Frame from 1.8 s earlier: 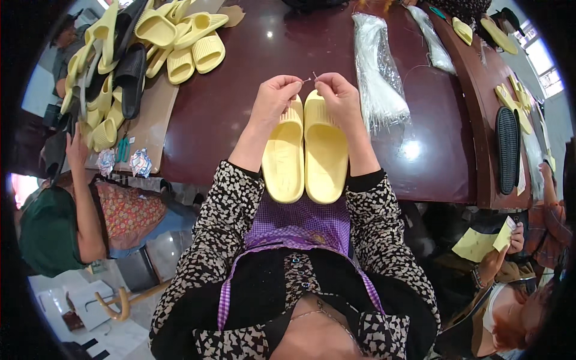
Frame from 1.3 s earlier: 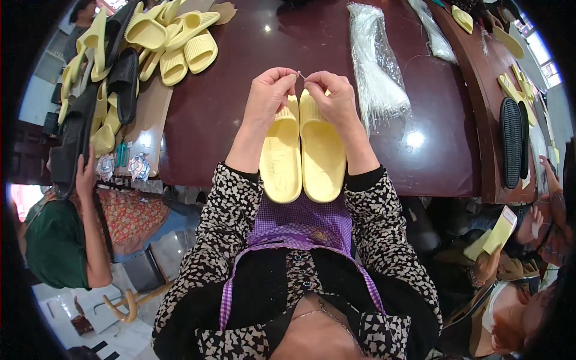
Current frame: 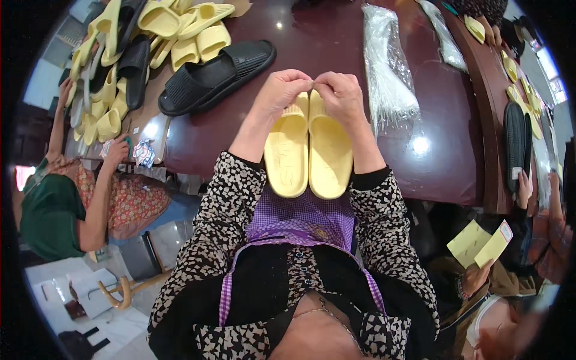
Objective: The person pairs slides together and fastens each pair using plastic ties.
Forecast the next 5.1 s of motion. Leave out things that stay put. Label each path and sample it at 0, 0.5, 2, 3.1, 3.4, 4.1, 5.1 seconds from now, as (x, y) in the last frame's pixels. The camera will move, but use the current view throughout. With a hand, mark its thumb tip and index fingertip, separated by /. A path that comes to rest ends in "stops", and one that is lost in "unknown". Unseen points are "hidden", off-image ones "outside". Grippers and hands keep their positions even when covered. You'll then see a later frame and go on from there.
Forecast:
black slide sandal: (200, 85) (200, 85) (236, 109) (276, 112) stops
black slide sandal: (238, 67) (238, 67) (286, 96) (330, 113) stops
thin clear plastic tie: hidden hidden hidden hidden hidden (378, 110) (378, 142)
left hand: (312, 80)/(313, 81) (212, 85)/(200, 75) (183, 139)/(193, 125) (258, 78)/(265, 64) (304, 114)/(308, 102) (358, 151)/(363, 142) (368, 131)/(372, 128)
right hand: (318, 85)/(318, 85) (336, 127)/(338, 124) (336, 84)/(345, 81) (364, 42)/(370, 33) (381, 106)/(385, 101) (381, 110)/(383, 103) (389, 152)/(389, 145)

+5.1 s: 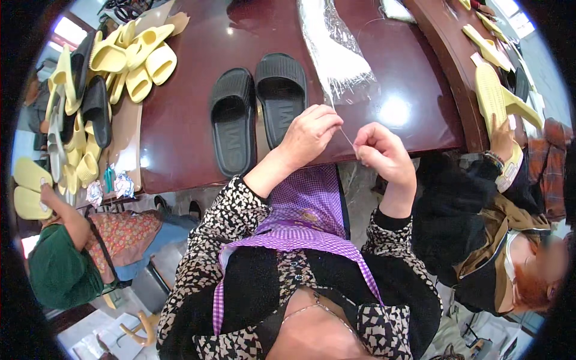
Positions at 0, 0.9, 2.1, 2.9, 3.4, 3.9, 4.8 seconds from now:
thin clear plastic tie: (347, 137) (270, 208) (278, 216) (271, 115) (292, 115) (291, 119) (272, 143)
left hand: (335, 127)/(338, 122) (255, 205)/(258, 202) (260, 220)/(261, 214) (270, 128)/(267, 127) (280, 137)/(277, 136) (280, 149)/(277, 145) (255, 170)/(254, 168)
right hand: (359, 147)/(358, 139) (351, 86)/(347, 69) (337, 133)/(332, 129) (316, 96)/(315, 88) (310, 55)/(318, 56) (312, 58)/(317, 58) (313, 65)/(315, 64)

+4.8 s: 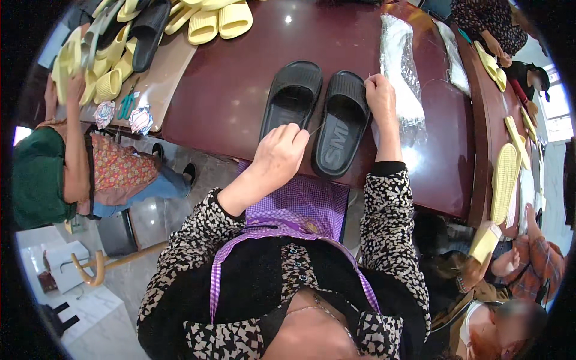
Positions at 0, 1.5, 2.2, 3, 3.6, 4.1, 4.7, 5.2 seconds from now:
black slide sandal: (291, 106) (291, 106) (291, 106) (292, 119) (301, 123) (314, 139) stops
black slide sandal: (341, 124) (341, 124) (341, 124) (341, 124) (344, 138) (353, 149) stops
thin clear plastic tie: (317, 129) (308, 138) (311, 108) (306, 52) (331, 59) (354, 74) stops
left hand: (300, 144)/(302, 141) (301, 141)/(303, 136) (295, 109)/(297, 106) (306, 108)/(310, 102) (327, 62)/(327, 57) (349, 71)/(350, 70) (348, 75)/(349, 73) (347, 77)/(347, 77)
right hand: (369, 80)/(370, 80) (363, 79)/(364, 80) (364, 76)/(364, 75) (306, 56)/(304, 59) (338, 67)/(337, 67) (358, 77)/(356, 76) (355, 81)/(356, 81) (355, 83)/(356, 84)

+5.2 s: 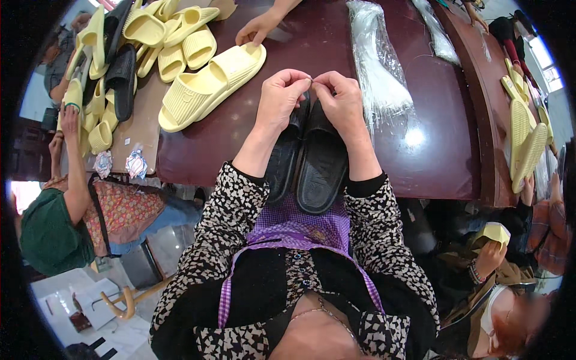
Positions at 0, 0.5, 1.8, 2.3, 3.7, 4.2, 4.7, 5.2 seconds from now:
black slide sandal: (285, 155) (285, 155) (311, 132) (473, 94) hidden hidden hidden hidden
black slide sandal: (322, 159) (322, 159) (367, 117) (505, 117) hidden hidden hidden hidden
thin clear plastic tie: (312, 79) (313, 77) (328, 70) hidden hidden hidden hidden hidden
left hand: (308, 80)/(309, 79) (312, 83)/(313, 79) (251, 159)/(251, 152) (254, 158)/(254, 149) unknown
right hand: (317, 83)/(319, 84) (319, 79)/(319, 77) (341, 126)/(355, 131) (492, 98)/(499, 103) (512, 328)/(487, 340) (519, 304)/(505, 312) unknown

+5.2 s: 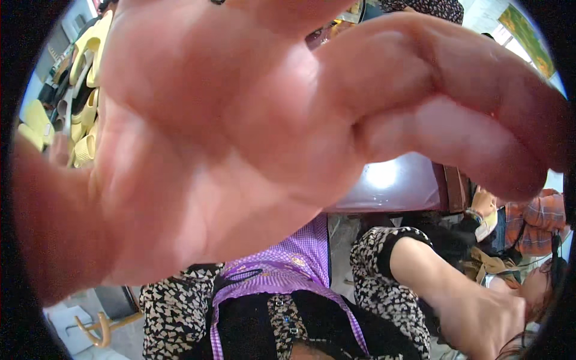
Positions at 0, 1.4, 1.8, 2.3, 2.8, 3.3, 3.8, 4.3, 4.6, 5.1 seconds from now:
thin clear plastic tie: hidden (340, 162) (336, 147) (297, 168) (244, 187) (242, 162) (258, 130) hidden hidden hidden

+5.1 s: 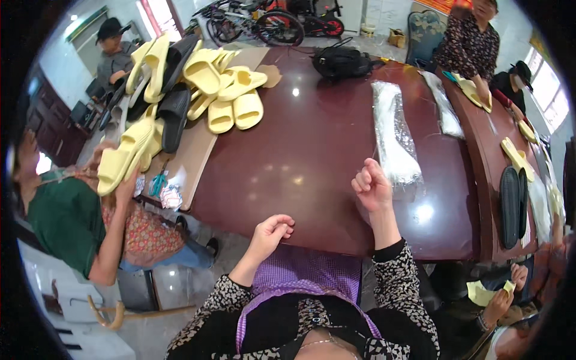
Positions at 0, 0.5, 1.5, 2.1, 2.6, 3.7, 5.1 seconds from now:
thin clear plastic tie: hidden hidden hidden hidden (365, 129) (344, 213) (313, 143)
yellow slide sandal: (115, 166) (115, 166) (276, 163) (313, 194) (311, 188) (311, 188) (313, 196)
yellow slide sandal: (137, 137) (137, 137) (325, 174) (359, 200) (346, 206) stops
left hand: (285, 225)/(290, 220) (277, 231)/(278, 220) (271, 172)/(254, 151) (298, 185)/(301, 158) (350, 218)/(358, 217) (329, 229)/(328, 226) (328, 197)/(328, 194)
right hand: (373, 164)/(368, 162) (380, 209)/(374, 206) (354, 178)/(352, 172) (387, 149)/(384, 144) (373, 164)/(355, 177) (359, 206)/(364, 217) (321, 145)/(321, 144)

